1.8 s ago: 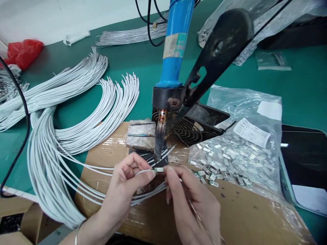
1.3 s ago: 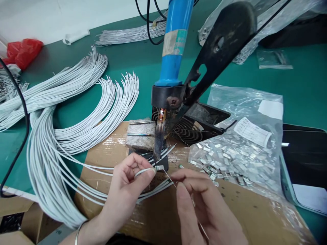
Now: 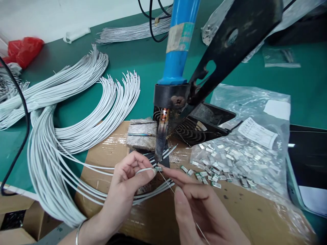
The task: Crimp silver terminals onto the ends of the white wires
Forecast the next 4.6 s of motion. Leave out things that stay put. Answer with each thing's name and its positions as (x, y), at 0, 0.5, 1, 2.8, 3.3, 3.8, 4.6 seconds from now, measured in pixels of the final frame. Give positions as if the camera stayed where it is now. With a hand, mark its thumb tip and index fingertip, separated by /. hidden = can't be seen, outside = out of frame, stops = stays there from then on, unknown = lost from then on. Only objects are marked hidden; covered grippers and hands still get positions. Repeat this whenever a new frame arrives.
thin solder wire: (187, 210) (187, 210) (187, 209) (185, 201) (186, 202) stops
left hand: (156, 167)/(150, 171) (155, 167)/(151, 172) (154, 166)/(151, 172) (156, 161)/(152, 168) (154, 161)/(151, 167) (154, 162)/(152, 168) (152, 160)/(150, 172)
right hand: (176, 186)/(173, 203) (177, 188)/(174, 204) (176, 186)/(174, 204) (172, 180)/(173, 197) stops

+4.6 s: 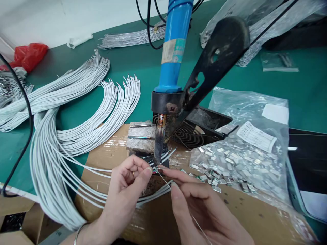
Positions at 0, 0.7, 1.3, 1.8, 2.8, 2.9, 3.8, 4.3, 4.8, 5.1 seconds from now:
right hand: (171, 182)/(173, 200) (170, 180)/(171, 196) (168, 181)/(170, 196) (166, 180)/(169, 195) (169, 179)/(170, 194) (169, 180)/(169, 192) (167, 178)/(166, 190) (167, 181)/(166, 196) stops

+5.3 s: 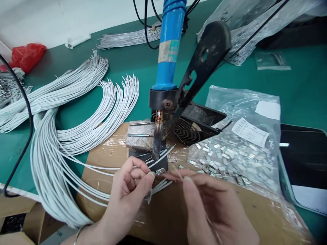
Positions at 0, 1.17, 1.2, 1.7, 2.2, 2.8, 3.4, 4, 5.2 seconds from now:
thin solder wire: (202, 207) hidden hidden hidden outside outside outside outside outside
white wire: (139, 182) outside outside hidden hidden hidden hidden hidden hidden
silver terminal connector: (160, 171) outside outside hidden hidden hidden hidden hidden hidden
pair of white wires: (97, 169) (97, 169) (97, 169) (106, 178) (83, 219) (76, 227) (70, 227) (73, 227) (79, 218)
left hand: (153, 168)/(148, 176) outside outside (118, 181)/(116, 169) (163, 233)/(152, 229) (145, 222)/(140, 225) (142, 222)/(143, 225) (149, 232)/(138, 232) (145, 217)/(140, 234)
right hand: (184, 178)/(184, 182) (207, 197)/(184, 184) (198, 194)/(180, 182) (296, 228)/(215, 192) (230, 233)/(206, 228) (146, 220)/(146, 231) (153, 225)/(142, 217) (149, 234)/(142, 233) (149, 224)/(142, 235)

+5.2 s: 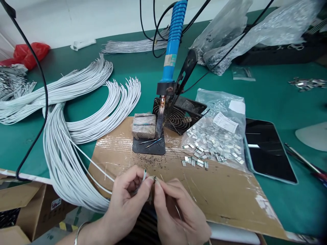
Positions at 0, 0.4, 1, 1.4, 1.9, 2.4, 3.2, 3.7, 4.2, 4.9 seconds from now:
thin solder wire: (177, 208) (212, 197) (208, 196) (193, 184) (193, 183) (194, 184) (182, 175) (180, 169) (182, 162) (183, 160)
pair of white wires: (101, 178) (99, 176) (100, 173) (102, 170) (104, 168) (105, 168) (104, 164) (107, 159) (110, 155) (110, 153)
silver terminal connector: (183, 163) (185, 161) (180, 163) (160, 165) (161, 167) (161, 168) (157, 152) (157, 145) (159, 139) (160, 137)
left hand: (152, 177)/(147, 190) (146, 164)/(143, 170) (151, 163)/(145, 168) (151, 166)/(149, 171) (154, 169)/(151, 174) (155, 169)/(154, 175) (151, 154)/(149, 158) (154, 148)/(152, 150) (155, 143)/(154, 144) (155, 140)/(155, 143)
right hand: (154, 184)/(150, 186) (182, 161)/(184, 163) (182, 163)/(181, 163) (161, 164)/(157, 165) (161, 167)/(157, 165) (161, 168)/(157, 165) (173, 161)/(173, 172) (167, 155)/(169, 165) (169, 149)/(173, 158) (169, 145)/(173, 156)

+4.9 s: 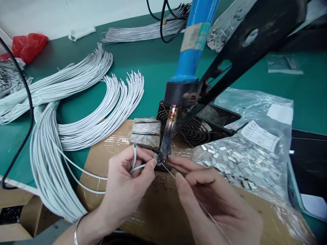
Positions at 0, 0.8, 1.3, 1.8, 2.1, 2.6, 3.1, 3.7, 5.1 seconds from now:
right hand: (176, 171)/(182, 190) (174, 172)/(179, 189) (174, 172)/(178, 190) (173, 173)/(178, 188) (173, 172)/(176, 187) stops

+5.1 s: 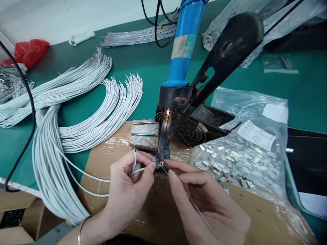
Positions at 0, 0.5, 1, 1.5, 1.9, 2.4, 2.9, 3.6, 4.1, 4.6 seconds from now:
thin solder wire: (193, 203) (193, 202) (192, 202) (192, 203) (192, 202) (191, 202) (190, 202) (192, 204) outside outside
pair of white wires: (95, 181) (96, 180) (95, 180) (95, 180) (95, 180) (94, 180) (94, 180) (94, 183) (99, 198) (93, 201)
silver terminal connector: (161, 163) (162, 163) (161, 163) (162, 163) (162, 163) (162, 163) (161, 164) (160, 166) (175, 209) (178, 213)
left hand: (157, 164)/(155, 171) (156, 162)/(155, 169) (156, 162)/(155, 169) (155, 162)/(154, 167) (156, 163)/(155, 169) (156, 163)/(155, 169) (155, 164)/(155, 170) (154, 165)/(154, 172) (164, 202)/(161, 212) (162, 201)/(160, 205)
right hand: (170, 172)/(173, 187) (170, 172)/(173, 187) (170, 171)/(172, 185) (169, 171)/(171, 184) (169, 171)/(170, 183) (168, 172)/(168, 181) (167, 173)/(168, 183) (169, 173)/(171, 185) (254, 197)/(229, 191) (200, 194)/(203, 193)

